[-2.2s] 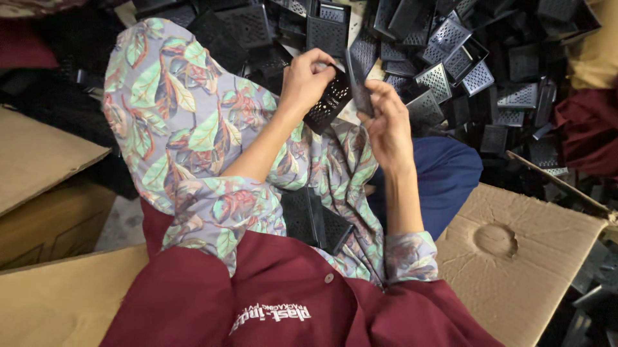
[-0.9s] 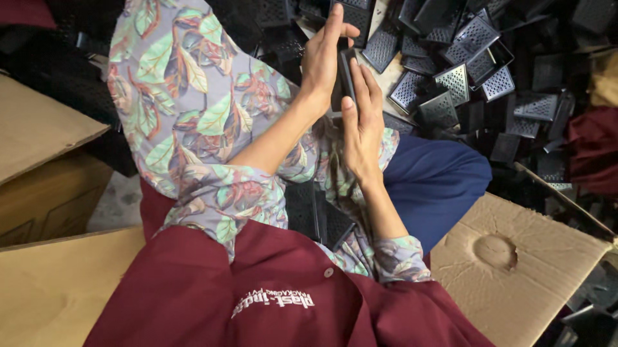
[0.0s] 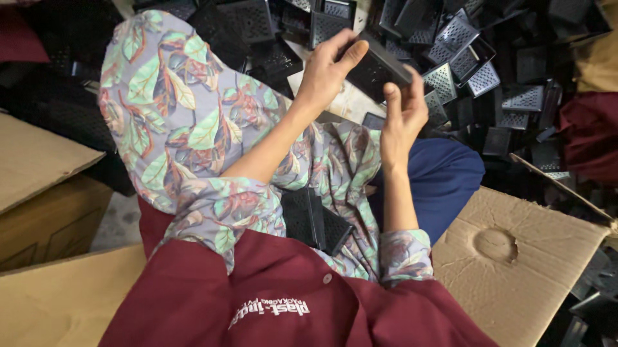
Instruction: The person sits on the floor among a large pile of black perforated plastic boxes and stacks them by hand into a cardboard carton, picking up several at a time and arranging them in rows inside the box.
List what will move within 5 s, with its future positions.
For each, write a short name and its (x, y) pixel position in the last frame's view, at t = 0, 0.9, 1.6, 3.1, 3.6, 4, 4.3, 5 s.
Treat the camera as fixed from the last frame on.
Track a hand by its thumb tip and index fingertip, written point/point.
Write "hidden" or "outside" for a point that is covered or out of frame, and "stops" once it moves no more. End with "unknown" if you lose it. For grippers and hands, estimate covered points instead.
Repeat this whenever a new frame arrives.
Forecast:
black perforated plastic box: (377, 70) (305, 202) stops
black perforated plastic box: hidden hidden (340, 33) (347, 45) (357, 38) (337, 48) (346, 47) (335, 57)
left hand: (364, 43)/(363, 51) (327, 30)/(326, 28) (352, 31)/(319, 24) (331, 12)/(347, 22) (339, 21)/(361, 25) (309, 9)/(336, 17) (330, 14)/(346, 20) (326, 15)/(344, 24)
right hand: (386, 83)/(397, 65) (325, 62)/outside (344, 37)/(359, 14) (345, 65)/(363, 30) (349, 55)/(375, 18) (328, 86)/(349, 40) (333, 80)/(359, 42) (348, 64)/(347, 49)

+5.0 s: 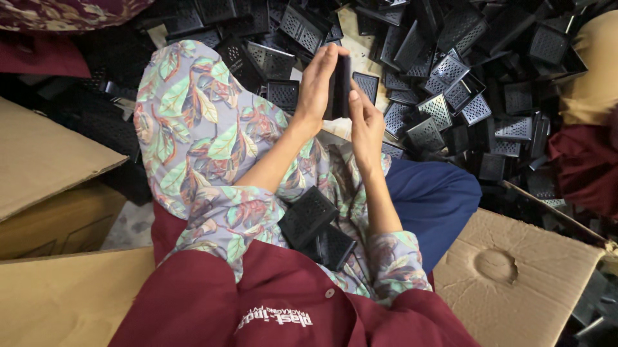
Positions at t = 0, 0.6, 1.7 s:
black perforated plastic box: (339, 87) (345, 102) (332, 91)
left hand: (332, 51)/(348, 59) (353, 67)/(361, 72) (323, 56)/(340, 64)
right hand: (350, 94)/(350, 80) (368, 87)/(361, 71) (325, 110)/(341, 76)

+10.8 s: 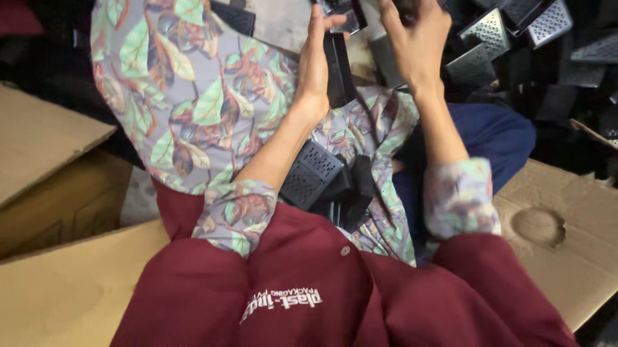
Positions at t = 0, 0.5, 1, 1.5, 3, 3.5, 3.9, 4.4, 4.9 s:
black perforated plastic box: (338, 69) (333, 61) (329, 56) (349, 57) (344, 198) stops
black perforated plastic box: hidden hidden hidden hidden (343, 64) (350, 52) (350, 56) (344, 58) (339, 58)
left hand: (311, 14)/(342, 21) (302, 11)/(335, 21) (310, 13)/(340, 22) (301, 12)/(333, 31) (330, 16)/(342, 14) (333, 4)/(360, 19) (336, 9)/(362, 21) (328, 7)/(355, 19) (309, 15)/(333, 21)

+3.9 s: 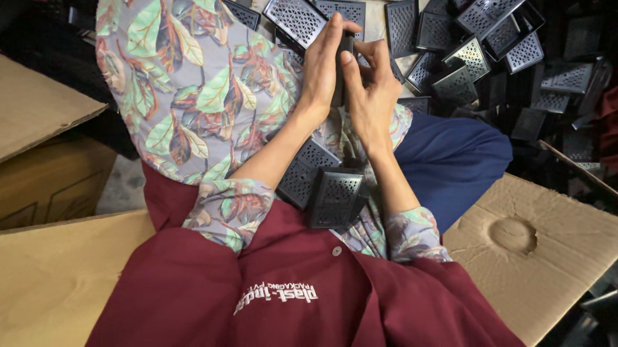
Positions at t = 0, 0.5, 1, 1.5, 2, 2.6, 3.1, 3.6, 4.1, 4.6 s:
black perforated plastic box: (343, 67) (337, 68) (333, 68) (350, 53) (368, 203) hidden hidden hidden hidden hidden
stack of black plastic boxes: hidden hidden hidden hidden hidden (320, 202) (249, 200) (225, 172) (204, 143) (278, 134)
left hand: (333, 22)/(356, 36) (325, 19)/(350, 34) (306, 25)/(328, 33) (319, 26)/(334, 31) (319, 110)/(295, 120) (309, 194)/(315, 163) (226, 202)/(247, 176) (160, 174)/(214, 127) (149, 150)/(184, 102) (241, 160)/(255, 92)
right hand: (347, 56)/(359, 48) (344, 61)/(354, 58) (347, 59)/(339, 46) (362, 63)/(372, 37) (377, 180)/(366, 160) (348, 217)/(336, 164) (287, 215)/(273, 170) (257, 162)/(234, 137) (235, 141)/(216, 123) (315, 146)/(297, 122)

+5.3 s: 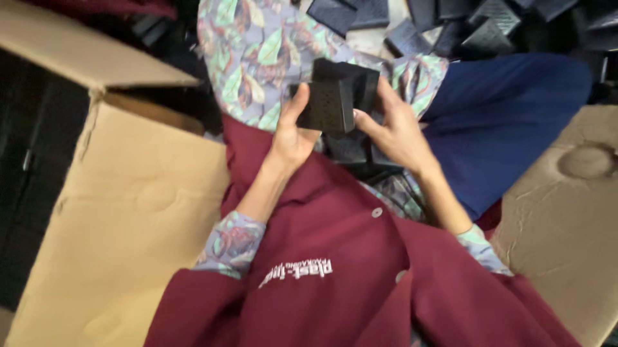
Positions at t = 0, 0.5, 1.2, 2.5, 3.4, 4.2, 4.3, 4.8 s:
stack of black plastic boxes: (336, 96) (341, 86) (351, 90) (299, 127) (319, 145) (347, 88) (341, 86) (319, 79)
left hand: (302, 90)/(324, 83) (282, 81)/(306, 71) (328, 125)/(313, 67) (312, 153)/(295, 93) (317, 168)/(323, 110) (364, 132)/(333, 66) (358, 128)/(320, 64) (333, 119)/(275, 48)
right hand: (358, 112)/(371, 70) (351, 112)/(389, 59) (333, 130)/(384, 63) (327, 144)/(316, 85) (327, 141)/(336, 104) (368, 75)/(356, 60) (362, 72)/(352, 56) (354, 93)/(342, 77)

